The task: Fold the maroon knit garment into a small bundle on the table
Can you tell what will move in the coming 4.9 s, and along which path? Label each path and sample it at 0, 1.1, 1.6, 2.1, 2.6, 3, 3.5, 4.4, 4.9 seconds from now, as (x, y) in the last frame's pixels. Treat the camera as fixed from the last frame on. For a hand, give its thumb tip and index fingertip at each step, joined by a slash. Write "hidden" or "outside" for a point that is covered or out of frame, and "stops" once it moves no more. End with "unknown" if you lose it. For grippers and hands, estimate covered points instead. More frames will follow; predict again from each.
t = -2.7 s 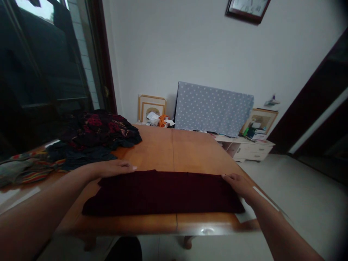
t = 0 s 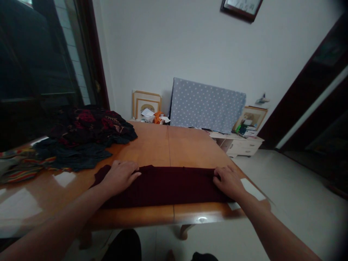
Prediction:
maroon knit garment: (160, 186) (166, 180) (163, 181) (152, 185) (141, 194) (142, 198) (152, 191) stops
left hand: (140, 173)/(138, 173) (135, 168)/(125, 167) (131, 167)/(118, 166) (111, 155)/(107, 158) (103, 166)/(100, 172) (104, 167)/(102, 165) (126, 181)/(122, 168) (155, 184)/(154, 170) (165, 169)/(166, 166)

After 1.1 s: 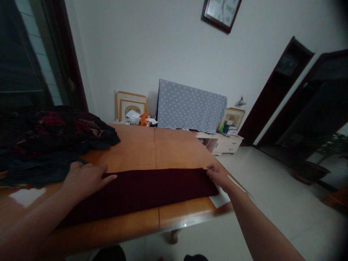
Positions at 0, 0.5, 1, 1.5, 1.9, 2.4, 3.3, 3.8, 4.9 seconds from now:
maroon knit garment: (144, 190) (144, 190) (130, 196) (113, 211) (112, 215) (124, 206) stops
left hand: (116, 176)/(103, 176) (110, 176)/(95, 176) (85, 164)/(80, 168) (74, 179)/(71, 186) (75, 179)/(73, 177) (104, 193)/(100, 178) (138, 193)/(138, 176) (150, 175)/(151, 172) (149, 171)/(149, 172)

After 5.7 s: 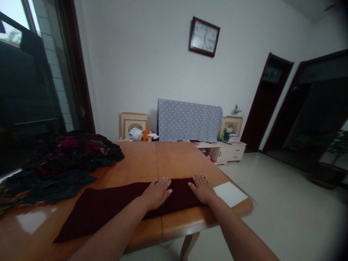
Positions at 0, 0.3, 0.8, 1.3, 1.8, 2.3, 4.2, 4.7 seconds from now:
maroon knit garment: (133, 196) (133, 196) (133, 196) (133, 196) (133, 196) (133, 196) (133, 196) (126, 208)
left hand: (172, 192)/(173, 183) (173, 194)/(173, 182) (174, 195)/(172, 182) (176, 198)/(173, 182) (176, 199)/(173, 183) (162, 196)/(161, 184) (141, 199)/(138, 185) (141, 199)/(138, 185)
right hand: (190, 184)/(193, 177) (190, 184)/(193, 177) (209, 173)/(208, 170) (196, 182)/(199, 175) (190, 188)/(194, 179) (192, 190)/(194, 181) (193, 182)/(195, 178) (202, 183)/(208, 182)

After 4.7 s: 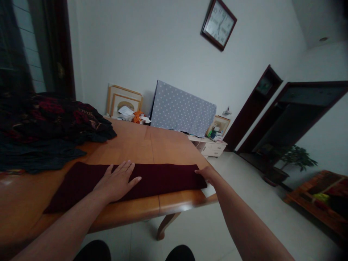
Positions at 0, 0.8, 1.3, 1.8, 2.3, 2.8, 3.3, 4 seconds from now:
maroon knit garment: (140, 183) (139, 184) (138, 184) (134, 188) (135, 189) (136, 188) (136, 188) hidden
right hand: (195, 171)/(199, 170) (195, 170)/(196, 170) (188, 163)/(191, 163) (173, 170)/(174, 167) (174, 160)/(174, 166) (166, 172)/(164, 165) (162, 174)/(161, 165) unknown

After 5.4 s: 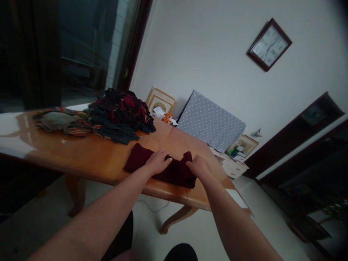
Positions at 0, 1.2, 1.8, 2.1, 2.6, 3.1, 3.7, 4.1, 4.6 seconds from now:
maroon knit garment: (166, 172) (162, 172) (162, 172) (162, 172) (169, 173) (175, 174) (176, 160) stops
left hand: (172, 159)/(171, 154) (166, 156)/(168, 155) (177, 161)/(178, 158) (175, 169)/(183, 168) (174, 173)/(183, 169) (177, 172)/(183, 167) (169, 178)/(178, 174) (173, 184)/(179, 174) (174, 182)/(178, 174)
right hand: (188, 163)/(192, 163) (173, 167)/(172, 159) (191, 193)/(188, 186) (186, 191)/(183, 182) (184, 187)/(185, 178) (190, 183)/(188, 179) (191, 187)/(189, 183) (193, 189)/(192, 185) (192, 185)/(188, 183)

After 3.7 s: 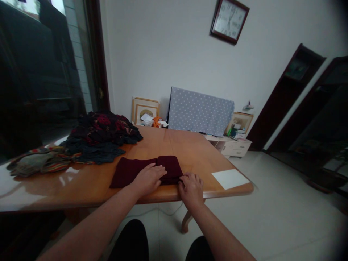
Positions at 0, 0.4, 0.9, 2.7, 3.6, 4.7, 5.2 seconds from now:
maroon knit garment: (152, 164) (152, 164) (152, 164) (141, 174) (149, 167) (174, 171) (172, 167)
left hand: (159, 182)/(168, 175) (162, 186)/(167, 174) (162, 184)/(166, 174) (128, 173)/(121, 173) (137, 155)/(134, 146) (178, 161)/(177, 154) (157, 164)/(158, 161)

